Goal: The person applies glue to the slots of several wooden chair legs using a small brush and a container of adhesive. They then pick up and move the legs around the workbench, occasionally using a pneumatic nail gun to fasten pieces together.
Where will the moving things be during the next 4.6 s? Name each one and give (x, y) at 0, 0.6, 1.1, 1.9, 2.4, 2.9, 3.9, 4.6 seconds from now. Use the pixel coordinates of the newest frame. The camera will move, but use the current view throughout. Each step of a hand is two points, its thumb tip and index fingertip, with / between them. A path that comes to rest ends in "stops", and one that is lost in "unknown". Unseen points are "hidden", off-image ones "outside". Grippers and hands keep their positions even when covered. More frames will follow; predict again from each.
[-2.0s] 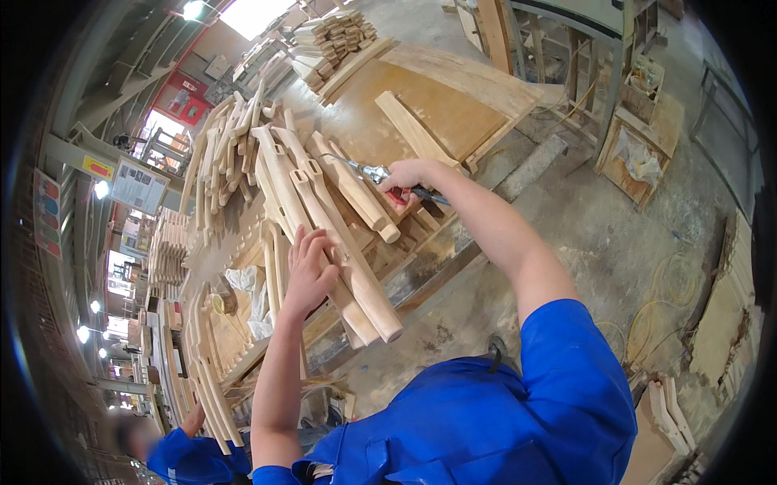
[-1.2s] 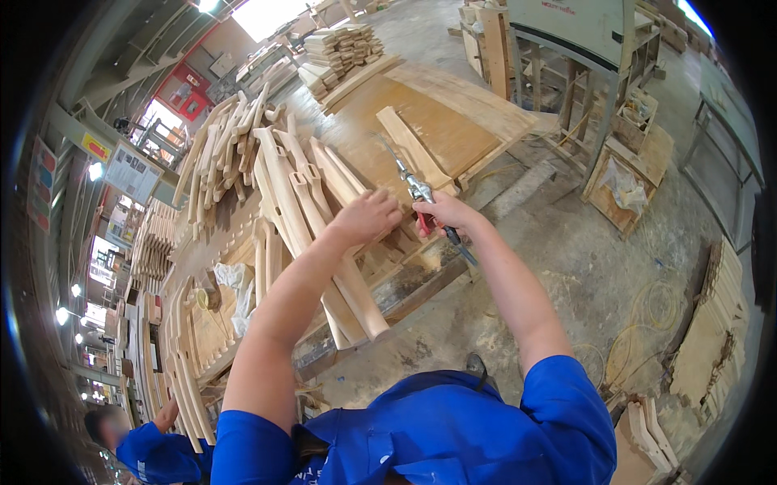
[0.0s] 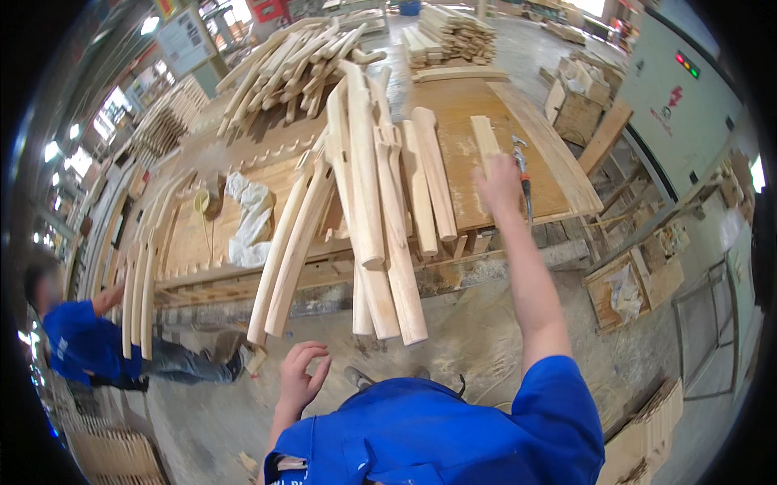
short slotted wooden leg: (419, 190) (419, 190) (446, 242) (395, 373) (270, 454) (208, 454) (126, 261) (143, 246)
short slotted wooden leg: (435, 173) (445, 225) (496, 236) (428, 360) (288, 434) (243, 451) (157, 247) (148, 244)
left hand: (329, 360)/(324, 354) (404, 351)/(406, 341) (440, 343)/(432, 325) (407, 398)/(419, 378) (306, 473)/(294, 451) (209, 457)/(219, 450) (130, 292)/(131, 275) (148, 279)/(142, 265)
right hand: (472, 173)/(489, 154) (443, 300)/(465, 258) (492, 328)/(506, 311) (410, 397)/(416, 378) (311, 462)/(303, 450) (263, 453)/(242, 430) (142, 248)/(147, 231) (148, 279)/(151, 267)

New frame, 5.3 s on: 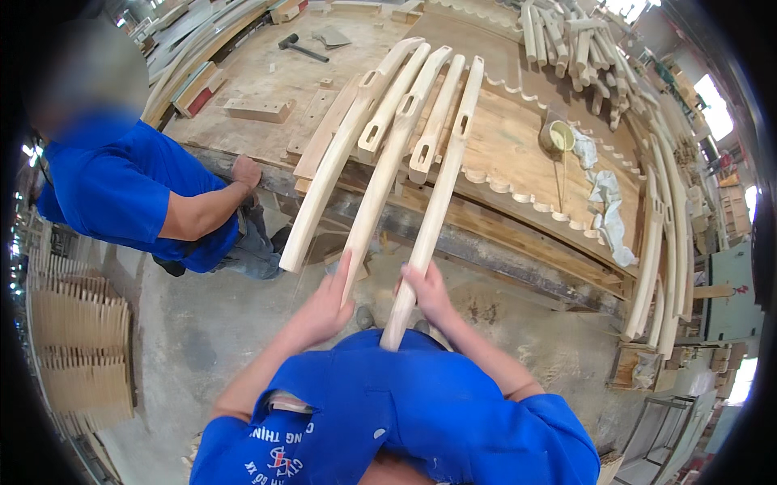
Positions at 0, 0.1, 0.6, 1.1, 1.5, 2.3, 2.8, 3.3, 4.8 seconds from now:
long curved wooden leg: (336, 152) (336, 152) (336, 152) (341, 151) (334, 187) stops
bundle of short wooden legs: hidden hidden hidden hidden hidden (300, 472) (300, 472) (300, 472) (352, 470)
left hand: (352, 302)/(348, 250) (345, 324)/(340, 272) (356, 278)/(350, 235) (304, 246)/(288, 240) (274, 293)/(261, 282) outside outside outside/(341, 484) (381, 467)/(382, 467)
right hand: (409, 264)/(409, 264) (404, 273)/(406, 269) (406, 241)/(405, 244) (422, 309)/(415, 317) (501, 342)/(502, 335) (380, 432)/(376, 425) (328, 480)/(329, 474) outside/(310, 478) (380, 460)/(384, 454)

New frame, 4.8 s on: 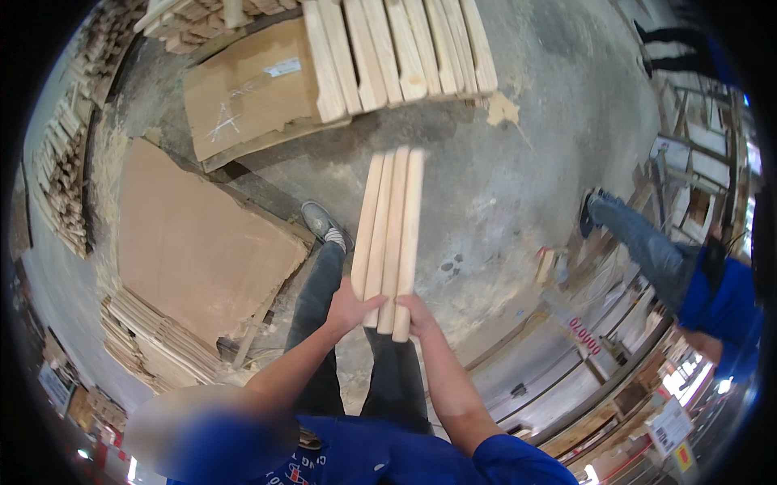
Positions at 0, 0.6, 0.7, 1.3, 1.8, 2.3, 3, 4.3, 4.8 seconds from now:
bundle of short wooden legs: (388, 240) (392, 212) (400, 210) (387, 215) (386, 208) (373, 334) (545, 471) outside outside
short slotted wooden leg: hidden hidden hidden hidden hidden hidden hidden outside (624, 476)
left hand: (383, 298)/(360, 278) (386, 255)/(364, 238) (394, 262)/(370, 241) (380, 242)/(372, 234) (376, 254)/(367, 238) (376, 345)/(371, 341) (502, 408)/(517, 375) outside (605, 472)/(607, 469)
right hand: (396, 296)/(385, 286) (390, 255)/(384, 247) (396, 261)/(385, 253) (391, 249)/(388, 245) (382, 259)/(379, 251) (374, 334)/(361, 330) outside/(515, 478) outside outside

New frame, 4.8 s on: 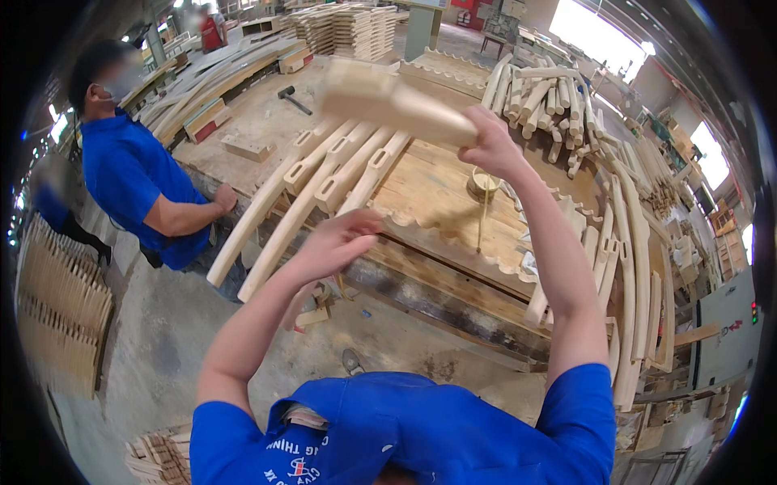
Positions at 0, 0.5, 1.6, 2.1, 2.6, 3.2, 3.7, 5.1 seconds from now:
short slotted wooden leg: (401, 107) (419, 173) (416, 157) stops
glue can with flap: (483, 183) (483, 183) (483, 183) (483, 183) (472, 176) (262, 162) (235, 173) (261, 222)
thin wooden glue brush: (483, 218) hidden hidden (480, 204) (512, 166) (319, 124) (286, 143) (321, 104)
left hand: (370, 240)/(378, 220) (277, 247)/(285, 238) (349, 218)/(360, 209) (464, 158)/(462, 161) (464, 156)/(465, 161) (245, 132)/(258, 128) (222, 158)/(235, 155) (260, 201)/(277, 209)
right hand: (462, 153)/(456, 123) (436, 156)/(426, 148) (447, 163)/(436, 155) (484, 238)/(477, 232) (512, 170)/(506, 170) (312, 120)/(309, 129) (304, 133)/(302, 137) (320, 100)/(331, 106)

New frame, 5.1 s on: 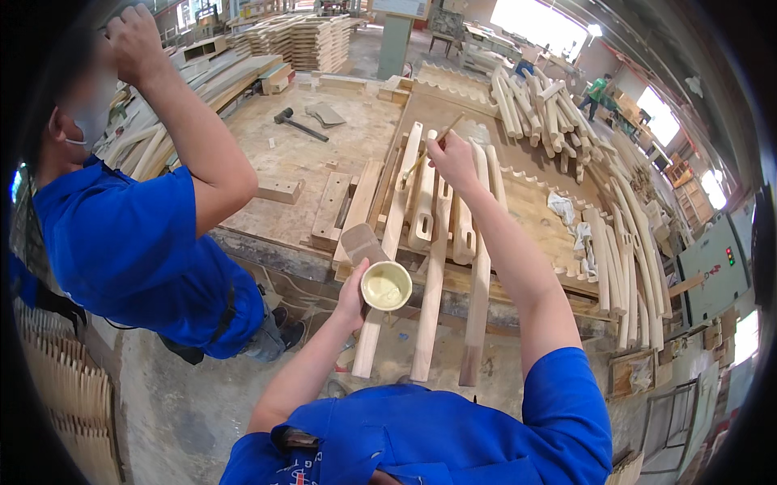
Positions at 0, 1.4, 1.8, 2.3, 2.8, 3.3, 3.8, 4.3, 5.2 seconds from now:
glue can with flap: (385, 286) (382, 285) (384, 277) (389, 239) (379, 234) (385, 236) (385, 258) (387, 244) (390, 240)
thin wooden glue brush: (433, 145) (413, 148) (434, 149) (469, 216) (464, 226) (451, 220) (465, 187) (429, 184) (434, 185)
left hand: (364, 260)/(384, 266) (364, 261)/(382, 267) (359, 251)/(374, 255) (350, 212)/(365, 239) (339, 214)/(361, 218) (352, 216)/(371, 220) (367, 239)/(391, 236) (380, 226)/(407, 226) (379, 226)/(401, 219)
right hand: (429, 141)/(435, 146) (408, 151)/(418, 151) (431, 154)/(433, 151) (462, 210)/(463, 220) (476, 216)/(474, 218) (463, 211)/(461, 219) (456, 181)/(460, 190) (420, 194)/(428, 195) (426, 191)/(431, 195)

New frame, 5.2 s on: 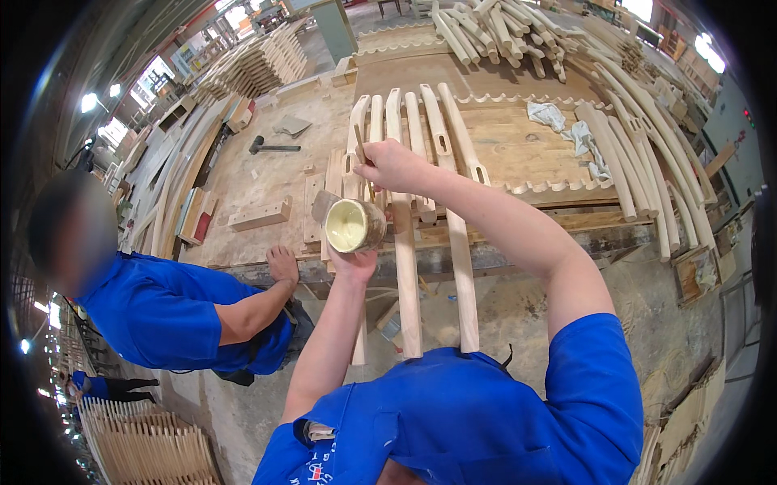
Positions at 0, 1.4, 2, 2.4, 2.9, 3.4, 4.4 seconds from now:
glue can with flap: (353, 226) (354, 201) (378, 191) (427, 263) (443, 273) (443, 271) (441, 265)
thin wooden glue brush: (363, 158) (411, 165) (424, 156) (409, 103) (400, 105) (389, 115) (387, 118)
left hand: (333, 219)/(351, 203) (309, 200)/(334, 193) (339, 193)/(358, 189) (391, 246)/(414, 247) (408, 257)/(425, 260) stops
right hand: (356, 168)/(368, 168) (425, 155)/(426, 154) (435, 136)/(436, 146) (402, 97)/(409, 102) (392, 104)/(402, 103) (381, 114)/(393, 114) (384, 120)/(391, 115)

